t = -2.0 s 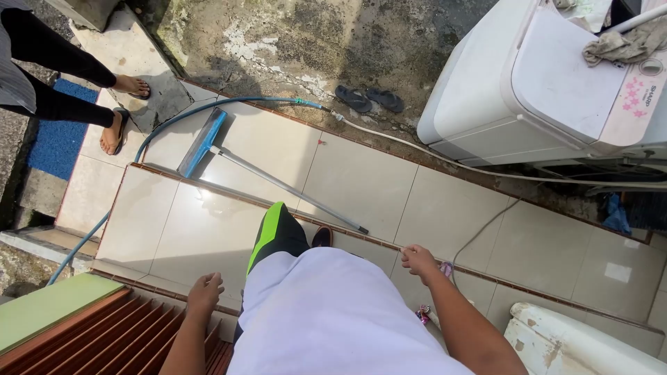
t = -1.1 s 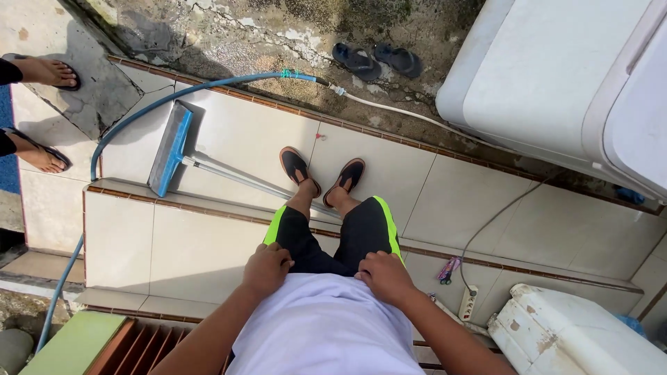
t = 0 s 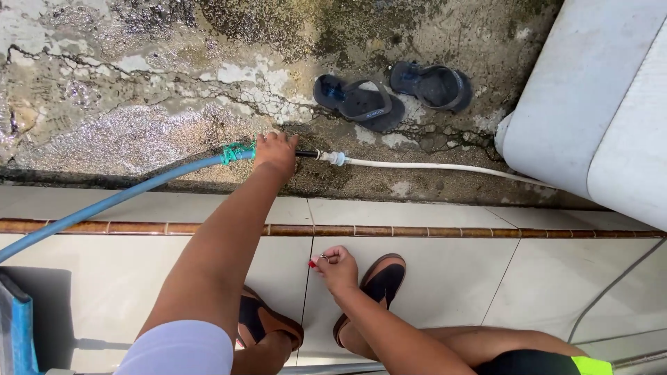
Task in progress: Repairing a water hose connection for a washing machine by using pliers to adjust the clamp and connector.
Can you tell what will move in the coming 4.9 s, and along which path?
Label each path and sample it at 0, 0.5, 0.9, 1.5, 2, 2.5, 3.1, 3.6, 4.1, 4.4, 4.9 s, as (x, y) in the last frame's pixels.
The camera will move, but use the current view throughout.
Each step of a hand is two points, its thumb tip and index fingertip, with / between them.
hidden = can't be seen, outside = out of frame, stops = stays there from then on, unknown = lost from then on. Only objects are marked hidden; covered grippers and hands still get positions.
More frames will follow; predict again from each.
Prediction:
metal hose clamp with red key: (318, 261) (374, 217) (369, 232) (356, 237) (364, 232) (361, 225) (360, 227) (339, 232) stops
blue hose with green twine: (229, 156) (231, 206) (214, 229) (205, 239) (219, 228) (212, 226) (218, 235) (234, 231) stops
white inlet hose with connector: (339, 158) (371, 191) (373, 211) (380, 225) (373, 216) (373, 214) (378, 210) (378, 206) stops
left hand: (288, 159)/(294, 145) (323, 197)/(318, 186) (321, 219)/(317, 207) (315, 239)/(322, 223) (322, 221)/(325, 207) (317, 220)/(322, 209) (333, 217)/(336, 204) (345, 217)/(340, 220) stops
right hand: (315, 259)/(325, 256) (370, 221)/(373, 203) (366, 234)/(375, 222) (351, 241)/(357, 227) (360, 236)/(365, 225) (361, 226)/(363, 215) (366, 225)/(364, 212) (344, 235)/(341, 230) (344, 233)/(343, 226) (351, 228)/(346, 220) (347, 238)/(349, 224)

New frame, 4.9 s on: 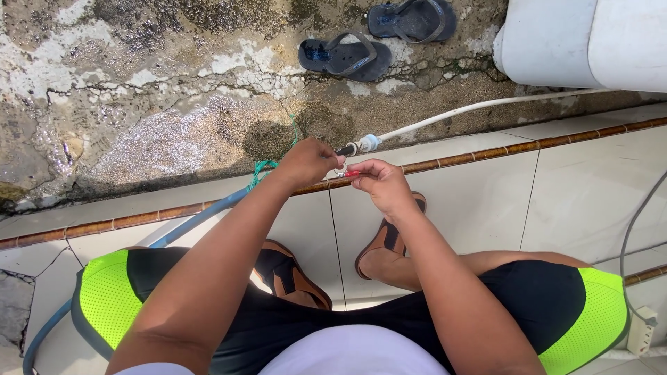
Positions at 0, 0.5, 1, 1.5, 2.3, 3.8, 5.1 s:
metal hose clamp with red key: (345, 172) (343, 175) (342, 174) (344, 177) (336, 212) stops
blue hose with green twine: (249, 187) (249, 188) (250, 188) (251, 188) (219, 215) (227, 198) (202, 150)
white inlet hose with connector: (371, 143) (367, 143) (369, 144) (369, 145) (373, 157) (361, 156) (325, 124)
left hand: (340, 161)/(342, 165) (336, 160)/(339, 162) (340, 165)/(339, 162) (340, 163)/(340, 166) (331, 170)/(329, 167) (342, 166)/(330, 164) (303, 128)/(305, 121)
right hand: (353, 182)/(352, 169) (343, 178)/(344, 169) (348, 175)/(347, 174) (353, 170)/(349, 180) (365, 196)/(371, 190) (354, 163)/(367, 158) (316, 131)/(328, 123)

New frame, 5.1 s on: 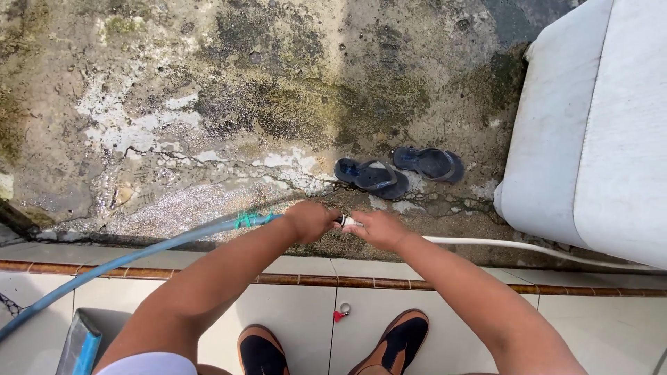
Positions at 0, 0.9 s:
blue hose with green twine: (242, 221) (204, 177)
white inlet hose with connector: (353, 223) (378, 184)
left hand: (334, 222)/(335, 217) (280, 176)/(281, 167)
right hand: (345, 227)/(354, 223) (373, 183)/(380, 193)

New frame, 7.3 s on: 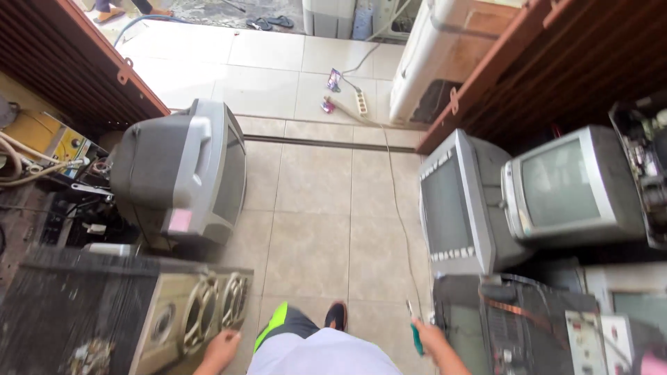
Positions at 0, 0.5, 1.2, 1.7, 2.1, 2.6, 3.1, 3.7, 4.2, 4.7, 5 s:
white inlet hose with connector: hidden (257, 30) (257, 30) (257, 30) (257, 30) (257, 30) (257, 30) (257, 30) (257, 31) outside outside
green-handled needle-nose pliers: (415, 330) (408, 213) (354, 53) (328, 26) (300, 0) outside outside (266, 35) (262, 33) (266, 2) outside
left hand: (242, 332)/(239, 333) (252, 224)/(249, 232) (216, 107)/(218, 117) (215, 83)/(216, 94) outside outside outside (225, 7)/(222, 11) (225, 20)/(223, 24) outside outside
right hand: (411, 317)/(413, 332) (408, 202)/(407, 215) (352, 40)/(357, 57) (327, 18)/(331, 31) outside/(302, 7) outside outside (265, 36)/(268, 37) (258, 35)/(262, 35) (260, 6)/(265, 6) (265, 3)/(270, 3)

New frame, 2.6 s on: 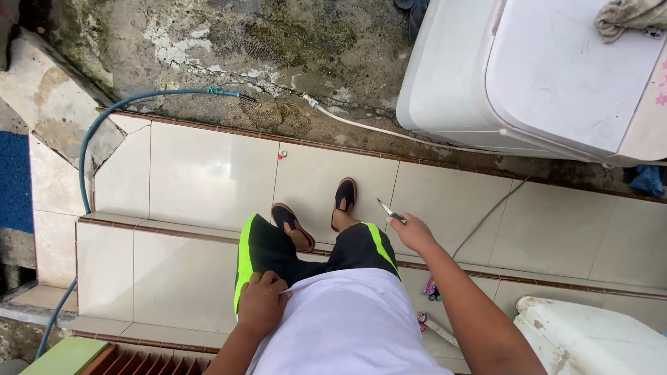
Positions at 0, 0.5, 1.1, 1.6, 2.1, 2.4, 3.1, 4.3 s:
white inlet hose with connector: (314, 103) (314, 103) (314, 103) (312, 107) (326, 113) (340, 106) (335, 103) (336, 114)
green-handled needle-nose pliers: (396, 217) (334, 192) (331, 131) (320, 106) (343, 114) (356, 110) (342, 123) (347, 134)
left hand: (288, 294)/(285, 289) (244, 286)/(248, 285) (269, 166)/(264, 160) (267, 169)/(264, 164) (319, 112)/(321, 103) (339, 105)/(343, 97) (338, 103)/(342, 95) (338, 118)/(344, 112)
right hand: (388, 219)/(397, 222) (330, 198)/(330, 197) (329, 138)/(334, 133) (313, 114)/(321, 108) (331, 124)/(339, 115) (341, 117)/(350, 112) (340, 123)/(337, 135) (340, 134)/(347, 133)

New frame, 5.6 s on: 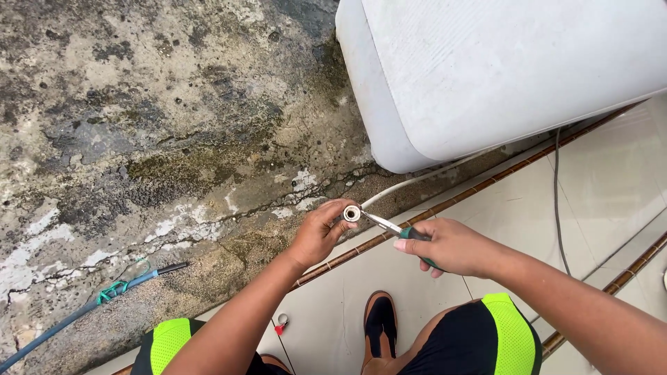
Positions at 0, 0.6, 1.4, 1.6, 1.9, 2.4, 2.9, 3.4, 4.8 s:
white inlet hose with connector: (352, 215) (359, 213) (338, 211) (341, 215) (345, 217) (347, 218) (350, 222) (350, 228) (344, 213)
green-handled needle-nose pliers: (403, 232) (415, 193) (407, 216) (405, 232) (410, 229) (407, 232) (410, 237) (408, 251) (420, 229)
left hand: (354, 222)/(356, 206) (359, 211)/(365, 201) (342, 221)/(345, 201) (345, 225)/(348, 205) (349, 227)/(352, 208) (351, 229)/(355, 209) (355, 232)/(358, 212) (356, 237)/(360, 218) (346, 221)/(353, 202)
right hand: (399, 244)/(413, 256) (432, 191)/(426, 177) (417, 231)/(405, 212) (416, 248)/(412, 248) (423, 246)/(414, 232) (420, 248)/(412, 232) (425, 254)/(423, 258) (403, 264)/(408, 274) (429, 240)/(425, 240)

